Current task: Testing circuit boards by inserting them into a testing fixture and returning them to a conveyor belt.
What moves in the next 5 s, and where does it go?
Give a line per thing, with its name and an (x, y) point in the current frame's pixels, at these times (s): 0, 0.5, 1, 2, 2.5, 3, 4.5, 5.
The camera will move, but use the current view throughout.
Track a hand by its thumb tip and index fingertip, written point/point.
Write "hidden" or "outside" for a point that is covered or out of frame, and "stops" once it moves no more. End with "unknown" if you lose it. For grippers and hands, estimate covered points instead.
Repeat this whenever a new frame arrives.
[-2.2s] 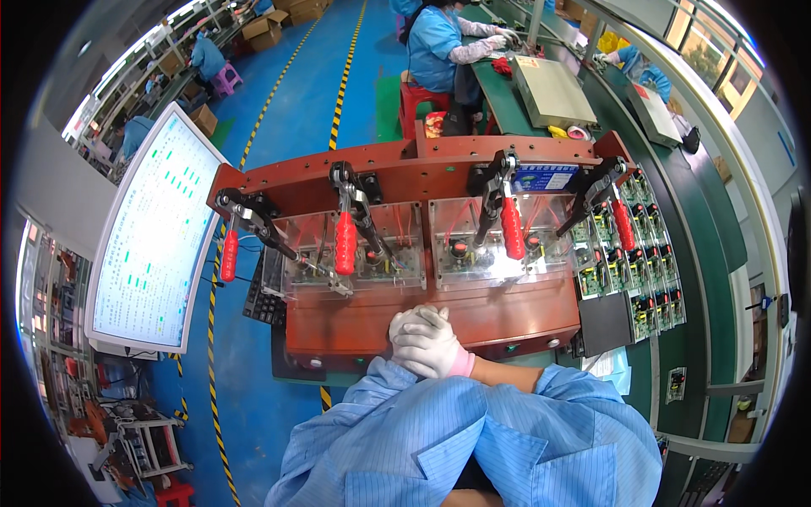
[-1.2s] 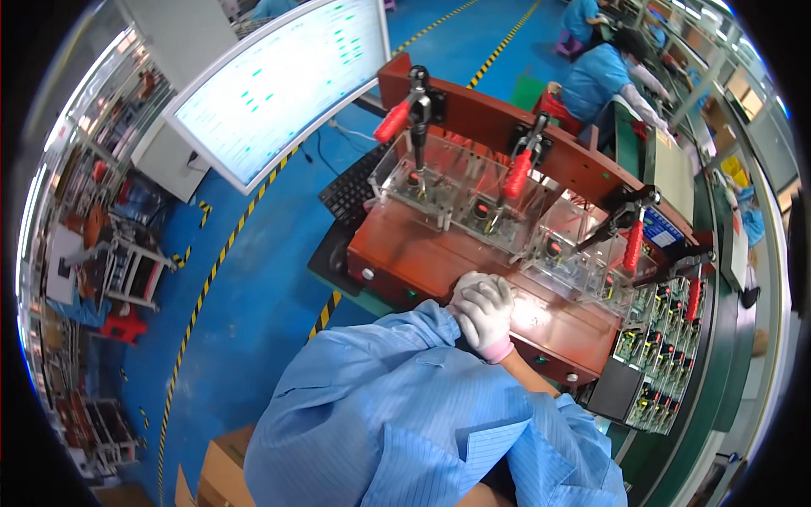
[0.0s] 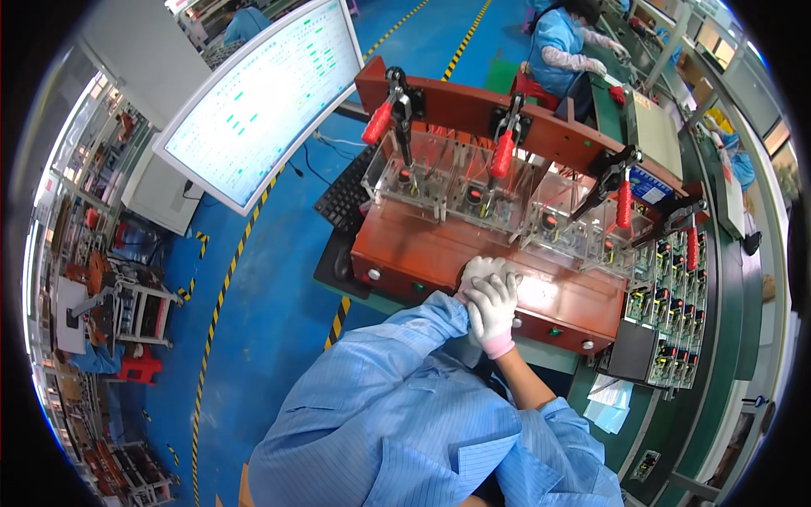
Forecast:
green circuit board: hidden hidden hidden (672, 405) (672, 405) (672, 405) (660, 412) (696, 374)
left hand: (513, 281)/(493, 283) (512, 280)/(492, 282) (513, 280)/(488, 278) (508, 271)/(487, 273) (508, 268)/(486, 272) (506, 266)/(483, 269) (519, 280)/(501, 296) (520, 281)/(501, 296)
right hand: (467, 303)/(467, 290) (467, 304)/(466, 290) (465, 302)/(467, 289) (489, 324)/(491, 309) (559, 313)/(562, 306) (554, 316)/(557, 308) (662, 408)/(654, 404) (694, 390)/(683, 393)

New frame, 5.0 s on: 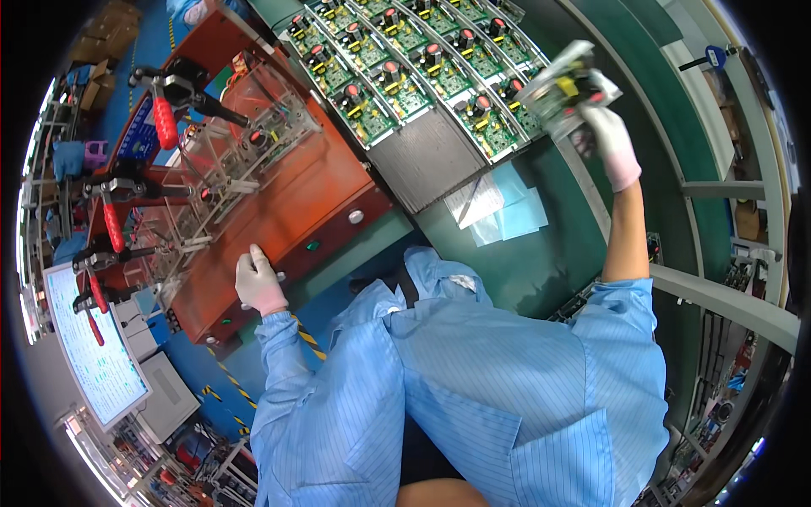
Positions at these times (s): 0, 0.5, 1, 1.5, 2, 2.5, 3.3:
green circuit board: (566, 89) (444, 149) (455, 137) (414, 166) stops
left hand: (250, 247)/(261, 267) (259, 249)/(264, 265) (264, 247)/(266, 263) (277, 249)/(275, 261) (271, 242)/(276, 238) (280, 239)/(283, 241) (278, 244)/(279, 246)
right hand: (589, 108)/(579, 122) (458, 139)/(478, 141) (469, 131)/(490, 131) (314, 202)/(319, 202) (242, 275)/(236, 267) (248, 272)/(241, 260) (251, 276)/(242, 261)

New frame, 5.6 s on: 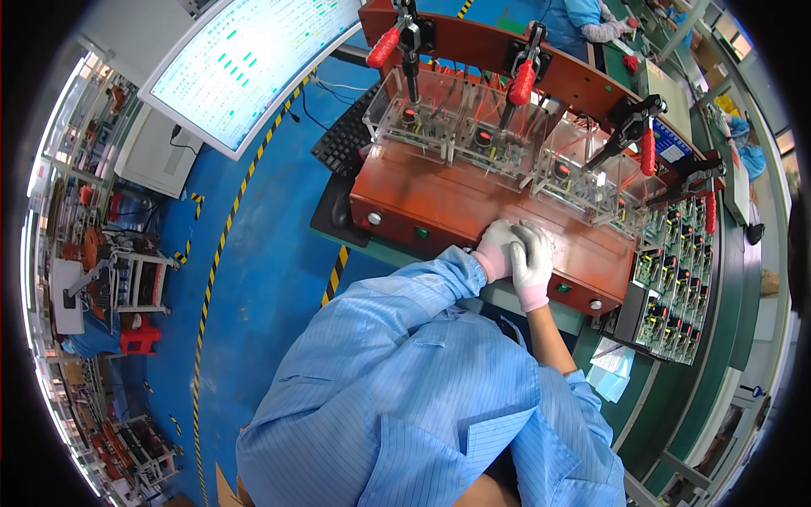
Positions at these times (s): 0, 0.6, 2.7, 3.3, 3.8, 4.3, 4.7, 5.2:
red-handled toggle clamp: (711, 213) (711, 213) (711, 213) (711, 213) (711, 213) (709, 215) (730, 212) hidden
left hand: (526, 248)/(520, 246) (527, 241)/(519, 247) (526, 249)/(519, 249) (526, 254)/(514, 250) (475, 218)/(460, 221) (555, 284)/(553, 259) (555, 281)/(559, 258) (603, 260)/(608, 237)

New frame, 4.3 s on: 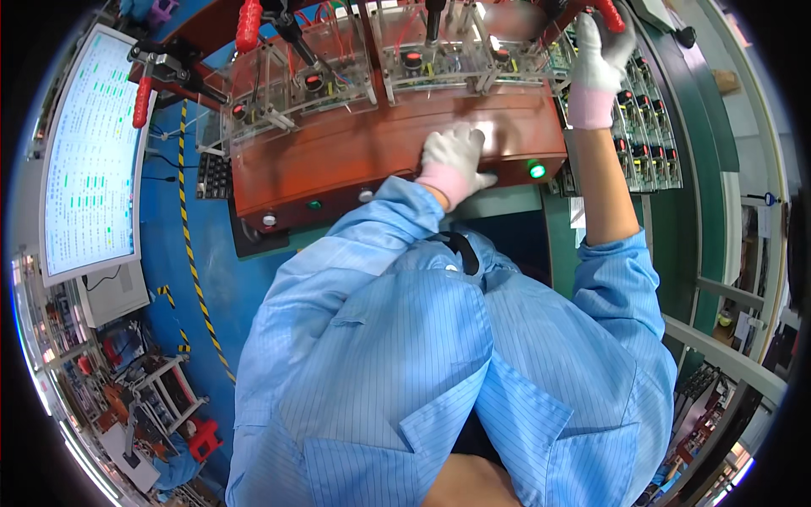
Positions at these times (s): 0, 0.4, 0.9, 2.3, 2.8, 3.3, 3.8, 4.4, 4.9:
green circuit board: (504, 62) (504, 62) (519, 63) (569, 205) (579, 344) (576, 359) stops
red-handled toggle clamp: (610, 14) (635, 1) hidden hidden hidden hidden hidden hidden hidden
left hand: (482, 173)/(464, 149) (481, 169)/(471, 144) (522, 121)/(515, 95) (537, 191)/(529, 184) (562, 263)/(547, 263) (550, 302)/(539, 300) (551, 340)/(560, 315) (572, 339)/(576, 313) (605, 302)/(596, 290)
right hand: (604, 23)/(602, 7) outside outside (543, 208)/(536, 204) (579, 360)/(578, 339) (569, 366)/(549, 342) (556, 380)/(544, 358) (563, 393)/(552, 379) (574, 461)/(574, 458)

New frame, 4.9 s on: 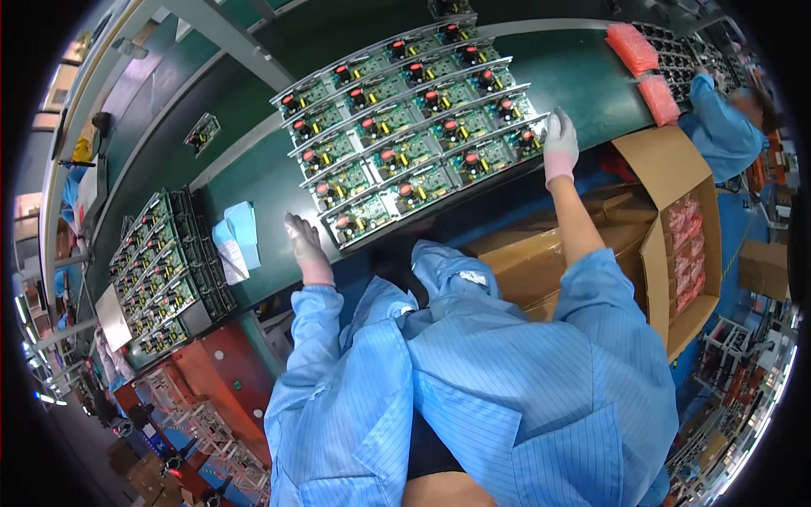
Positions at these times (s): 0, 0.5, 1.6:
left hand: (282, 218)/(292, 208) (287, 169)/(295, 161) (303, 230)/(326, 230)
right hand: (548, 116)/(548, 110) (546, 117)/(556, 115) (555, 141)/(554, 145)

